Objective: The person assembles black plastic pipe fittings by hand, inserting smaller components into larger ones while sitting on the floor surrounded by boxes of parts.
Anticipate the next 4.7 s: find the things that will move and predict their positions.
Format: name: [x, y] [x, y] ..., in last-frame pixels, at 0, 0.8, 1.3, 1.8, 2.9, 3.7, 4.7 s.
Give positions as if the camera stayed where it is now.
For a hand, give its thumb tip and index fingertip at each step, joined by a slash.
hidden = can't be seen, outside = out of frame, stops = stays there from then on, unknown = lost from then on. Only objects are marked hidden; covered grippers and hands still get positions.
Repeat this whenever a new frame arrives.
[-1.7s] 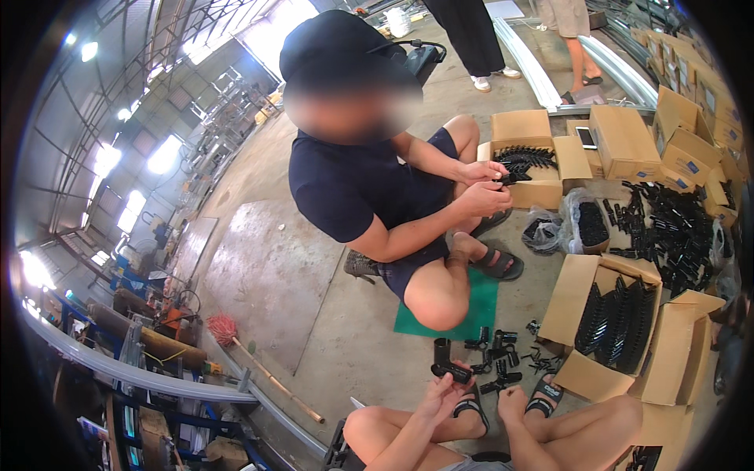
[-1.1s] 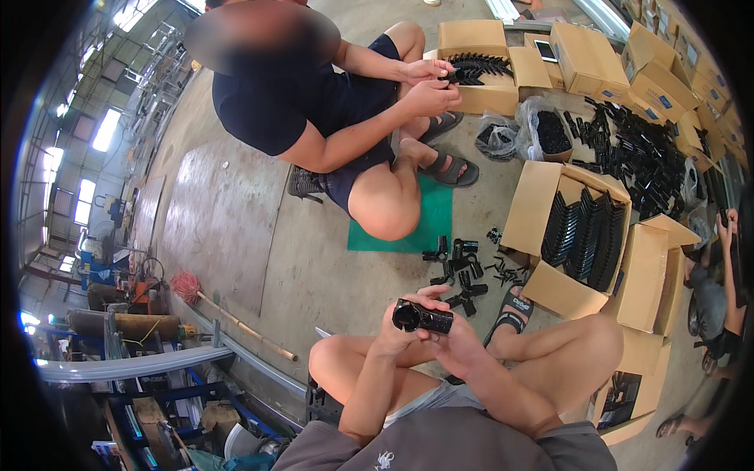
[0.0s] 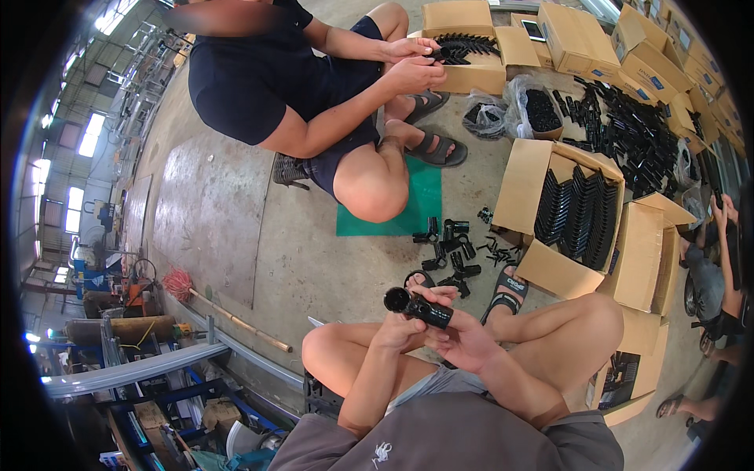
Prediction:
black pipe joint assembly: [418, 307] [425, 330] [426, 337] [429, 336] [443, 330] [458, 314] [462, 301]
left hand: [422, 329]/[431, 294] [423, 358]/[440, 323] [426, 363]/[442, 329] [434, 358]/[446, 327] [453, 351]/[455, 317] [462, 339]/[468, 295] [455, 286]/[466, 277]
right hand: [445, 300]/[431, 309] [445, 314]/[424, 320] [446, 320]/[424, 326] [449, 319]/[428, 330] [457, 325]/[437, 328] [481, 299]/[472, 305] [466, 283]/[470, 279]

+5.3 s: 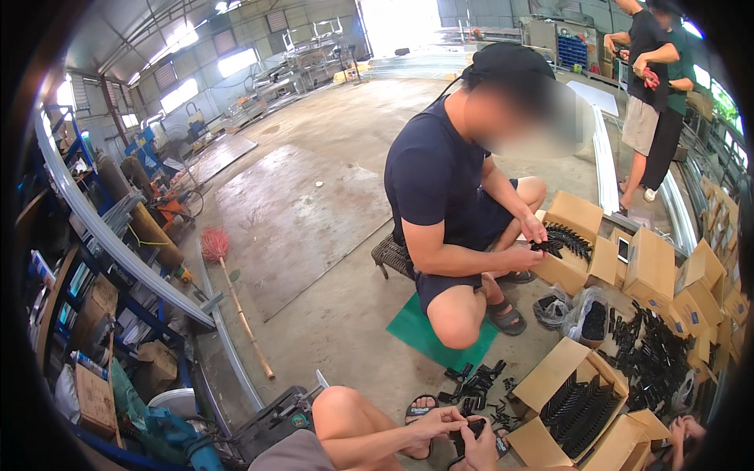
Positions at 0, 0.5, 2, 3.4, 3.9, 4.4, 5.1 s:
black pipe joint assembly: [467, 432] [472, 430] [448, 432] [472, 429] [461, 429] stops
left hand: [464, 422]/[463, 423] [463, 422]/[463, 420] [448, 421]/[453, 419] [459, 429]/[469, 418] [448, 433]/[456, 420] [455, 429]/[460, 417] [455, 419]/[465, 418]
right hand: [466, 426]/[472, 419] [472, 423]/[479, 418] [461, 424]/[459, 436] [465, 435]/[474, 423] [462, 428]/[466, 427] [468, 421]/[469, 429] [477, 420]/[476, 413]

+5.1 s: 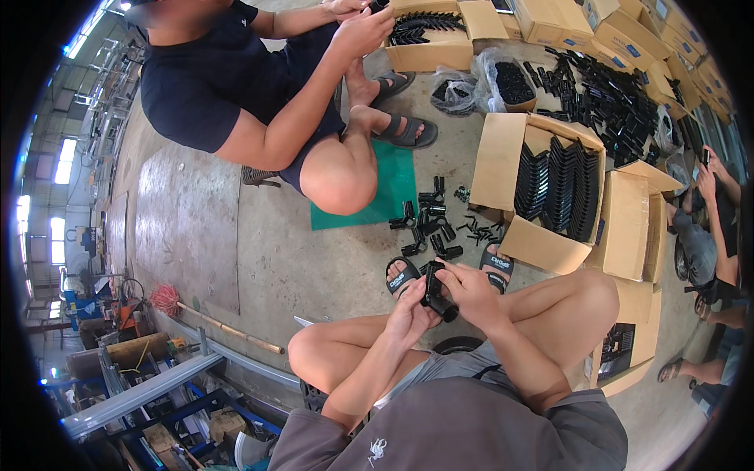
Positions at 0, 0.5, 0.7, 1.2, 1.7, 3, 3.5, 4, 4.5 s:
black pipe joint assembly: [436, 292] [429, 290] [429, 289] [417, 279] stops
left hand: [421, 283]/[434, 271] [419, 282]/[424, 266] [417, 281]/[423, 267] [408, 276]/[407, 261] stops
right hand: [441, 274]/[438, 263] [437, 274]/[437, 265] [447, 264]/[446, 251] [443, 272]/[440, 270] [428, 282]/[430, 275] stops

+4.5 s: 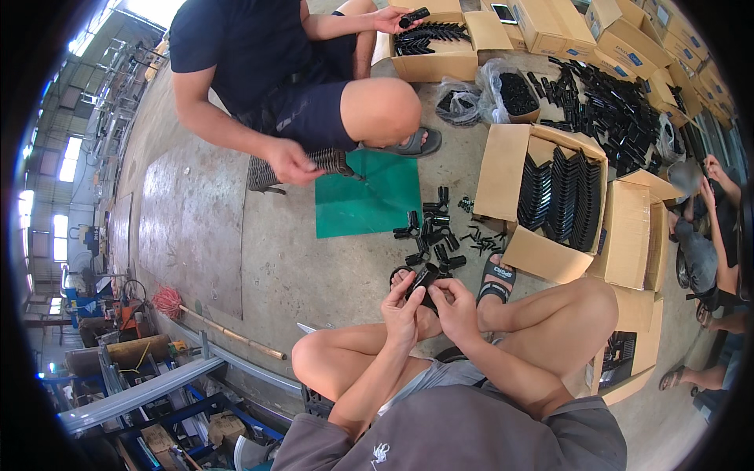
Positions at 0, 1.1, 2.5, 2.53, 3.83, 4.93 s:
black pipe joint assembly: [425, 284] [426, 284] [399, 251] stops
left hand: [421, 290]/[413, 274] [422, 289]/[415, 273] [396, 246]/[396, 248] [395, 247]/[394, 249] [471, 282]/[469, 269] [445, 220]/[449, 225]
right hand: [432, 289]/[433, 286] [433, 289]/[434, 286] [455, 289]/[453, 284] [453, 288]/[451, 283] [538, 176]/[545, 170] [453, 75]/[453, 74]

